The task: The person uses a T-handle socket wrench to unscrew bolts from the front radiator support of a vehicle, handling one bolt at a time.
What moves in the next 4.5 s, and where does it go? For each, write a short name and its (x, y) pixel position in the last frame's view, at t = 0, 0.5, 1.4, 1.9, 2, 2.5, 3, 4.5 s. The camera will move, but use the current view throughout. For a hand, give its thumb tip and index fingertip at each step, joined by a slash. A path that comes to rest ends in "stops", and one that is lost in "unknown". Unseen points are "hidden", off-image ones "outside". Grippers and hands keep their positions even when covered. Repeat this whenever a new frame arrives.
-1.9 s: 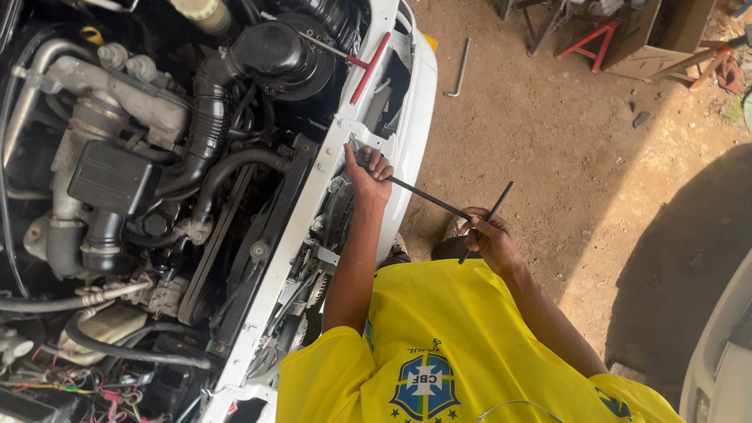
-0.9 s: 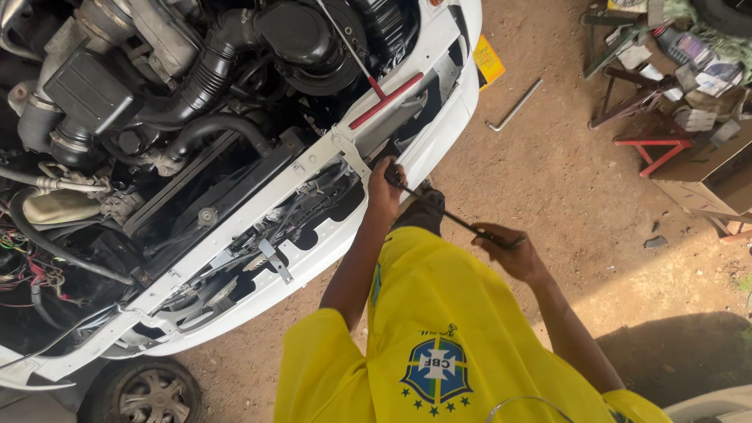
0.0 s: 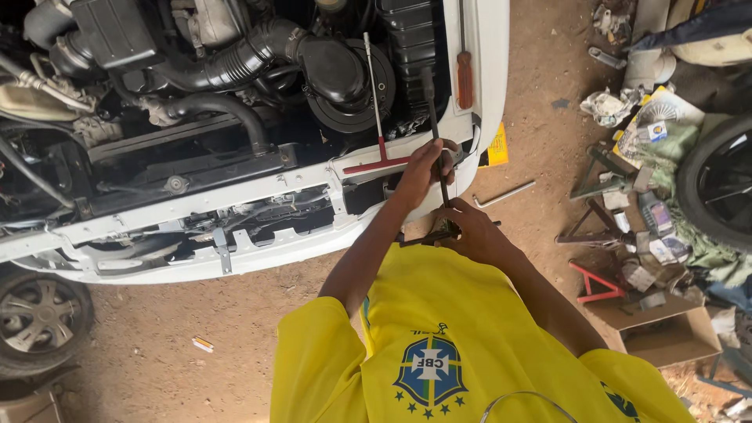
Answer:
black T-handle socket wrench: (438, 159) (477, 90) (409, 68) (357, 45) (357, 43) (352, 54) (347, 49) (429, 149)
silver T-handle socket wrench with red grip: (375, 100) (374, 85) (298, 134) (263, 175) (262, 173) (264, 166) (265, 160) (412, 280)
left hand: (437, 140)/(454, 151) (382, 119)/(372, 123) (316, 166)/(319, 168) (285, 202)/(295, 206) (285, 202)/(294, 204) (285, 192)/(294, 196) (288, 187)/(297, 191) (377, 222)/(394, 208)
right hand: (440, 245)/(433, 215) (456, 186)/(462, 174) (418, 158)/(421, 145) (362, 114)/(365, 101) (359, 112)/(365, 98) (362, 120)/(359, 113) (366, 125)/(350, 110) (438, 322)/(442, 311)

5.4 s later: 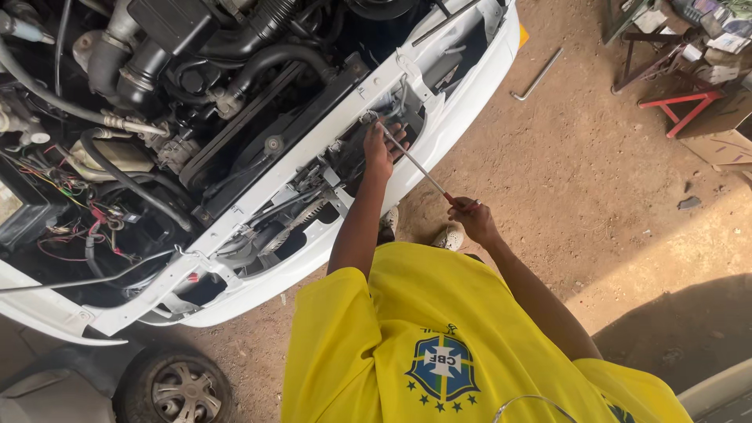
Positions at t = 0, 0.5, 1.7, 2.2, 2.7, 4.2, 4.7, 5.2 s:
silver T-handle socket wrench with red grip: (419, 168) (414, 163) (408, 163) (404, 156) (407, 159) (400, 166) (406, 181) (375, 179)
left hand: (379, 127)/(386, 124) (383, 120)/(389, 117) (375, 121)/(386, 127) (368, 118)/(381, 124) (368, 109)/(378, 119) (376, 108)/(372, 119) (383, 138)/(386, 146) (349, 146)/(337, 136)
right hand: (452, 214)/(452, 204) (443, 203)/(441, 198) (430, 201)/(432, 195) (450, 194)/(439, 193) (447, 198)/(449, 188) (433, 204)/(423, 207) (433, 220)/(439, 215) (413, 210)/(410, 212)

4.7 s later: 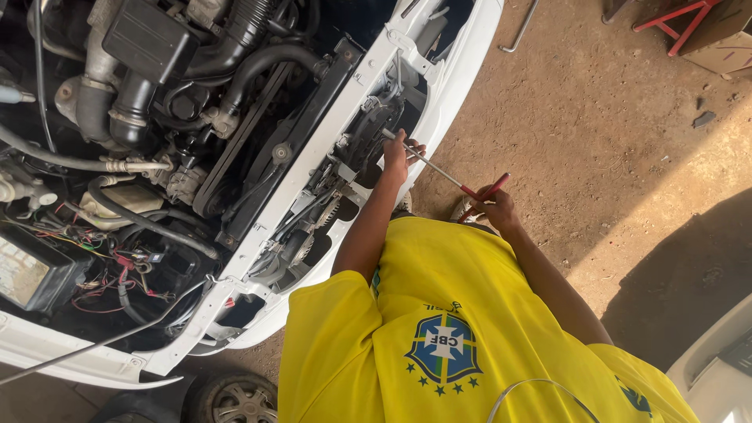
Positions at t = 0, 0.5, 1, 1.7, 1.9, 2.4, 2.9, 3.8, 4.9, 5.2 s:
silver T-handle socket wrench with red grip: (435, 168) (403, 174) (404, 173) (407, 158) (406, 162) (411, 157) (409, 166) (411, 161) (411, 166) (418, 185)
left hand: (402, 131)/(406, 138) (370, 148)/(355, 140) (369, 137)/(370, 137) (352, 128)/(368, 139) (352, 127)/(369, 136) (353, 126)/(369, 130) (357, 125)/(373, 131) (353, 123)/(371, 131) (355, 125)/(372, 131) (365, 141)/(381, 147)
right hand: (472, 202)/(477, 194) (449, 196)/(446, 198) (444, 198)/(444, 201) (454, 192)/(447, 180) (453, 184)/(453, 179) (473, 185)/(474, 172) (456, 196)/(456, 183) (444, 204)/(446, 196) (458, 192)/(469, 183) (454, 220)/(454, 214)

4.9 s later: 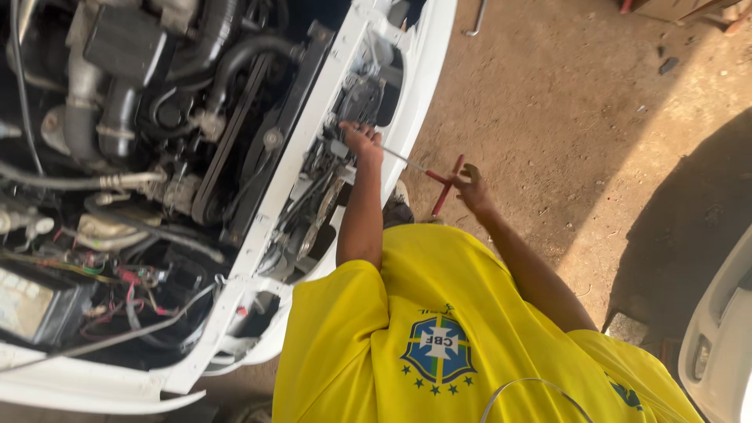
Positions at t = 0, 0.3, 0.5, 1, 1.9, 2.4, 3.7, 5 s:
silver T-handle socket wrench with red grip: (401, 157) (410, 175) (387, 184) (357, 202) (340, 217) (337, 221) (327, 219) (328, 215)
left hand: (339, 125)/(357, 128) (351, 139)/(368, 142) (334, 160)/(348, 161) (312, 179)/(315, 178) (296, 196)/(302, 192) (294, 198)/(306, 199) (278, 194)/(294, 198) (275, 196)/(291, 190)
right hand: (451, 176)/(461, 165) (451, 204)/(451, 198) (435, 206)/(437, 199) (404, 227)/(406, 223) (380, 238)/(382, 234) (381, 235)/(380, 240) (376, 239)/(372, 240) (379, 234)/(385, 225)

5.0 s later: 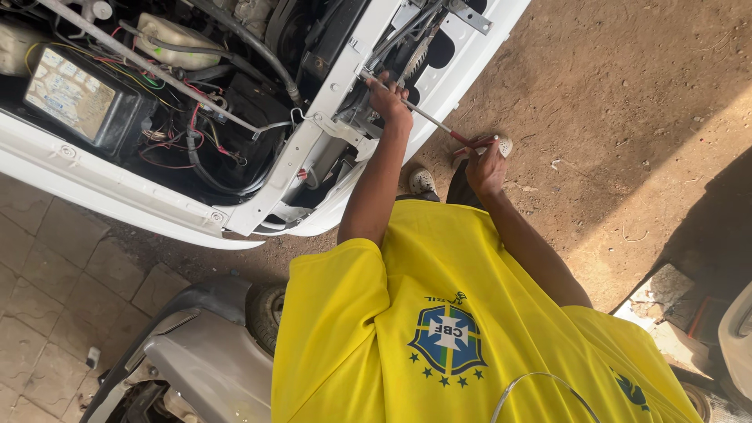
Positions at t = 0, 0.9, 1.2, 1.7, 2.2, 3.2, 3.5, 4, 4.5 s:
silver T-handle socket wrench with red grip: (423, 114) (426, 106) (422, 109) (424, 117) (416, 127) (428, 129) (455, 108) (461, 91) (460, 90)
left hand: (369, 79)/(388, 76) (367, 82)/(387, 84) (373, 76)/(390, 80) (371, 80)/(385, 90) (360, 88)/(378, 99) (377, 81)/(400, 96) (414, 52)/(430, 57) (422, 47)/(435, 49) (419, 45)/(432, 50)
right hand: (473, 149)/(484, 140) (469, 144)/(476, 138) (474, 143)/(474, 134) (465, 151)/(463, 141) (448, 165)/(464, 158) (481, 159)/(479, 152) (487, 153)/(488, 148) (500, 131)/(504, 126) (502, 130)/(503, 125)

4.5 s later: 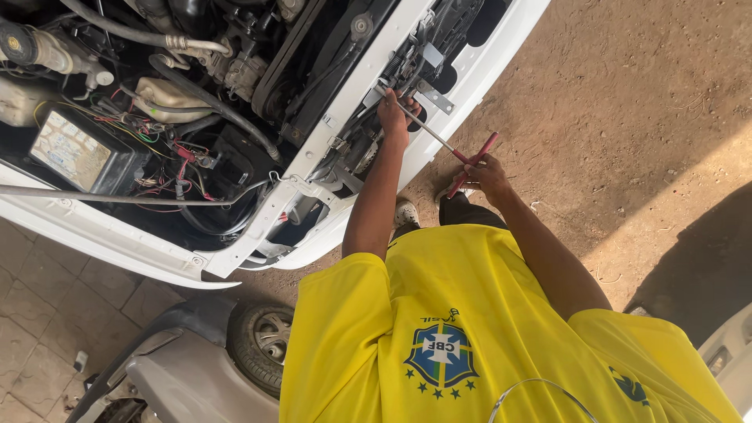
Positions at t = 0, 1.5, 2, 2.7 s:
silver T-handle socket wrench with red grip: (428, 129) (426, 139) (417, 143) (406, 178)
left hand: (388, 89)/(401, 93) (373, 98)/(392, 107) (368, 97)/(386, 108) (361, 154)/(374, 150)
right hand: (468, 167)/(469, 162) (465, 173)/(481, 155) (465, 185)/(458, 176) (452, 208)/(449, 193)

